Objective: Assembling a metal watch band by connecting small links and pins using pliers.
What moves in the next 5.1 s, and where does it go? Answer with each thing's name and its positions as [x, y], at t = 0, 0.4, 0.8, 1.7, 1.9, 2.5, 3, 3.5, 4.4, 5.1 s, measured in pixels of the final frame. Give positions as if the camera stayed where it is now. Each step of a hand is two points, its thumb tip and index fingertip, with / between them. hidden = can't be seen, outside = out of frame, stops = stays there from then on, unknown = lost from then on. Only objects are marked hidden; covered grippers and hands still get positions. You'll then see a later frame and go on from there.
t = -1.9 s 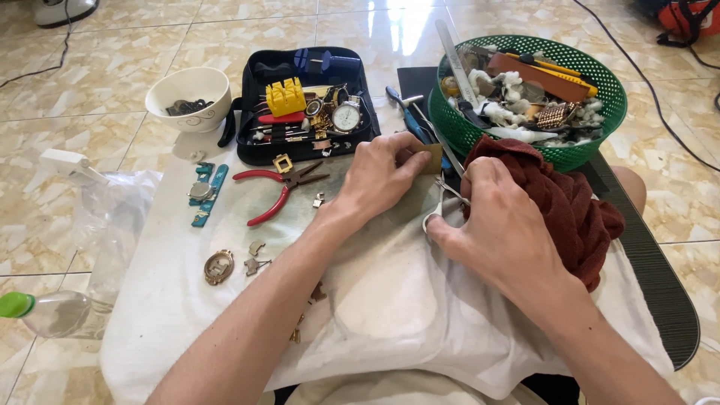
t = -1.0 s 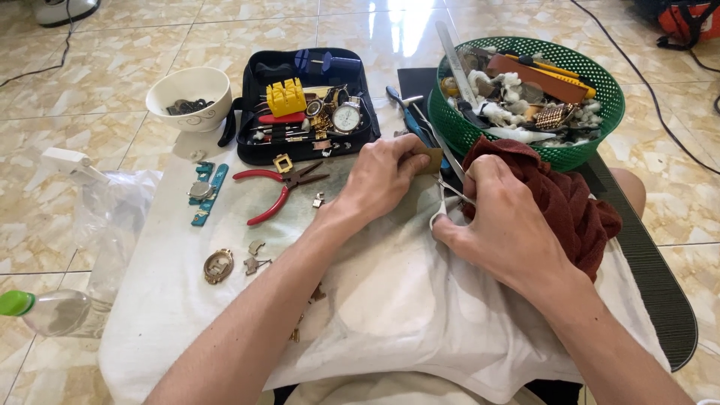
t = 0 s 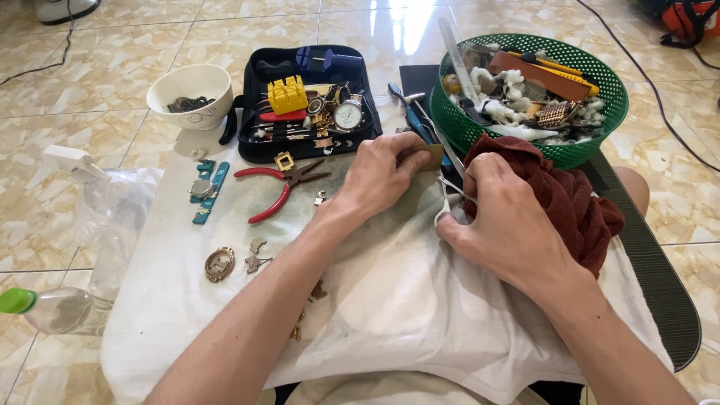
white-handled scissors: [447, 191] [449, 192] [447, 191] [434, 190] [439, 190] [440, 187] [422, 192] [440, 189] [445, 188] [442, 184]
right hand: [448, 218]/[469, 194] [457, 221]/[470, 201] [450, 219]/[467, 198] [420, 216]/[461, 185] [428, 222]/[466, 193] [428, 217]/[463, 188] [403, 215]/[454, 185] [432, 220]/[468, 191] [445, 215]/[474, 187] [445, 217]/[462, 197]

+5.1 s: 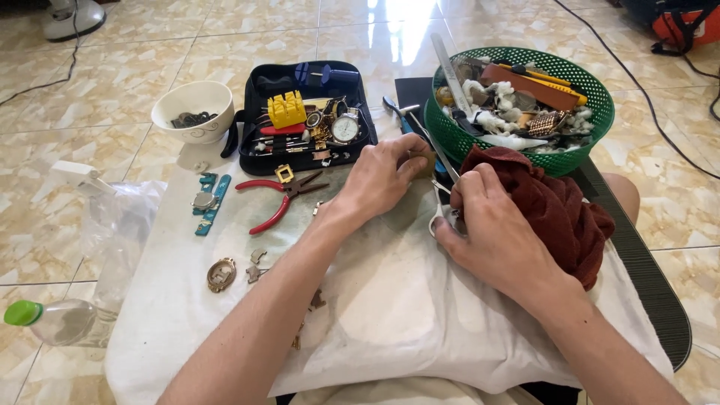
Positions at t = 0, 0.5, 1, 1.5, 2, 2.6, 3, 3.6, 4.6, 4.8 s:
right hand: [441, 225]/[458, 205] [448, 219]/[469, 198] [429, 214]/[470, 189] [439, 224]/[474, 198] [439, 219]/[473, 197] [445, 220]/[461, 198] [463, 215]/[467, 201] [440, 229]/[471, 203] [427, 224]/[454, 194] [433, 222]/[453, 194]

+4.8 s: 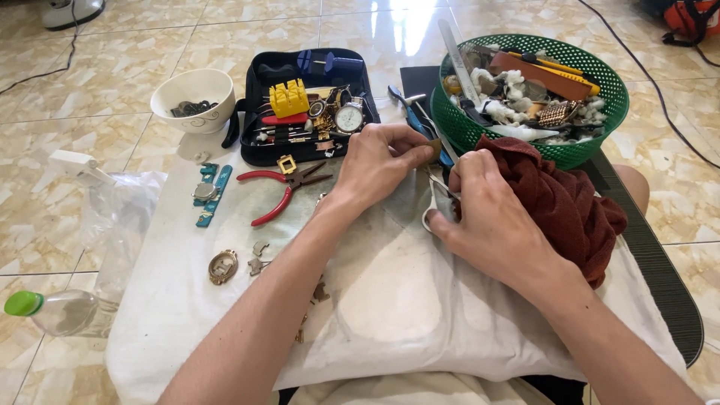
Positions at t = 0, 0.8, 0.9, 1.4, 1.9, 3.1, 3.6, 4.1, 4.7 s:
small sandpaper piece: [433, 151] [428, 145] [424, 147] [384, 160] [376, 157] [382, 163] [382, 168] [380, 163] [382, 169]
white-handled scissors: [435, 188] [448, 182] [453, 177] [454, 174] [461, 172] hidden hidden hidden hidden
left hand: [428, 156]/[427, 148] [421, 148]/[421, 143] [415, 150]/[416, 144] [382, 170]/[388, 152] [373, 163]/[379, 144] [372, 161]/[375, 149] [374, 162]/[375, 152] [375, 169]/[374, 151] [374, 163]/[374, 154]
right hand: [436, 215]/[456, 187] [450, 207]/[463, 195] [452, 199]/[461, 185] [454, 198]/[458, 193] [451, 198]/[462, 183] [391, 171]/[388, 147] [392, 168]/[383, 158] [391, 162]/[383, 150] [389, 173]/[386, 158]

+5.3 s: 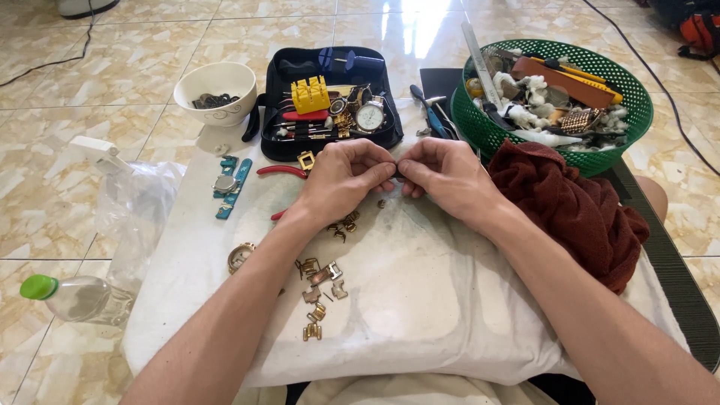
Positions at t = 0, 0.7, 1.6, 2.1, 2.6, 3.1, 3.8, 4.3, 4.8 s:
small sandpaper piece: [397, 170] [397, 166] [453, 172] [488, 175] [409, 131] [394, 166] [377, 181] stops
white-handled scissors: hidden hidden hidden [462, 193] [387, 143] [329, 125] [304, 126] stops
red-handled pliers: [289, 172] [289, 172] [289, 172] [289, 172] [289, 172] [289, 172] [289, 172] [315, 172] [303, 137]
left hand: [391, 168]/[393, 164] [392, 162]/[394, 162] [391, 168]/[398, 159] [393, 165]/[399, 157] [371, 145]/[376, 135] [304, 123]/[311, 114] [336, 199]/[325, 171] [332, 176]/[329, 167] [326, 140]/[326, 134]
right hand: [404, 165]/[398, 166] [405, 168]/[400, 162] [464, 186]/[460, 181] [466, 173]/[463, 168] [408, 141]/[417, 133] [397, 174]/[395, 159] [390, 185]/[382, 179] stops

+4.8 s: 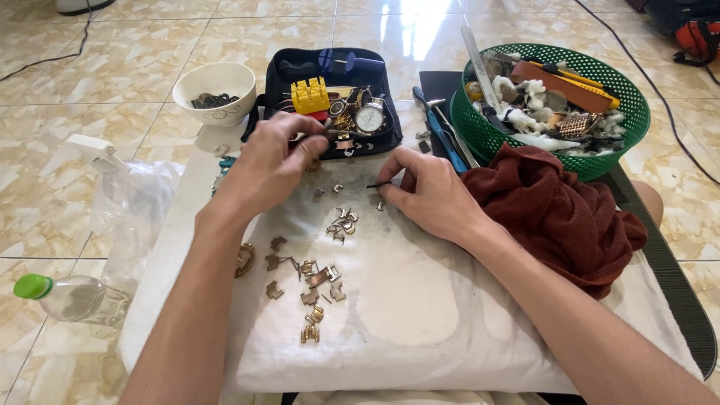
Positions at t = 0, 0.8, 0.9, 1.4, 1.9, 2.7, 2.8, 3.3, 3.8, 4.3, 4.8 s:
small sandpaper piece: [377, 186] [379, 181] [377, 182] [378, 182] [379, 176] [380, 171] [379, 171] [382, 170] [381, 175] [385, 171] [404, 173]
red-handled pliers: [302, 139] [305, 127] stops
square gold watch case: [312, 164] [312, 164] [312, 162] [317, 145] stops
small metal band link: [338, 188] [338, 188] [338, 188] [338, 188] [338, 188] [379, 183] [379, 183] [380, 183] [370, 190] [368, 196] [370, 196]
left hand: [325, 142]/[325, 136] [326, 155]/[311, 144] [325, 178]/[309, 158] [321, 161]/[317, 136] [329, 156]/[323, 131] [375, 189]/[370, 184] [375, 190]/[372, 184] [373, 192]/[370, 184] [366, 193]/[360, 189] [364, 198]/[360, 192] [368, 203]/[369, 190]
right hand: [389, 191]/[383, 182] [392, 186]/[385, 179] [392, 187]/[385, 178] [392, 188]/[386, 178] [390, 185]/[387, 173] [390, 182]/[388, 168] [389, 182]/[387, 168] [392, 179]/[390, 168] [389, 186]/[387, 174] [394, 180]/[392, 168] [411, 182]/[407, 167]

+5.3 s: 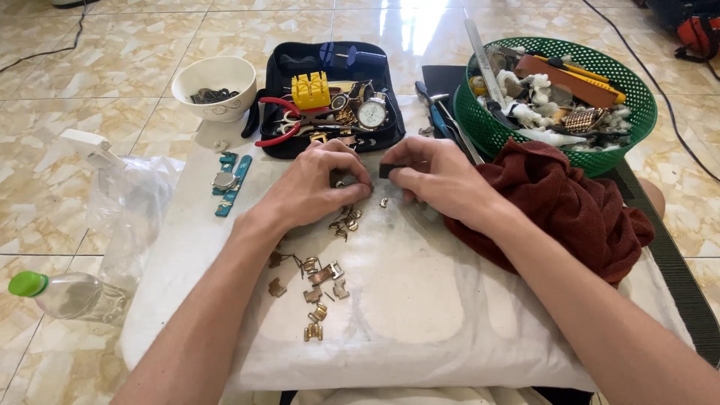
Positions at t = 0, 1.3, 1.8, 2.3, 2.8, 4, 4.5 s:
small metal band link: [371, 188] [380, 176] stops
left hand: [367, 194]/[369, 187] [371, 183]/[373, 160] stops

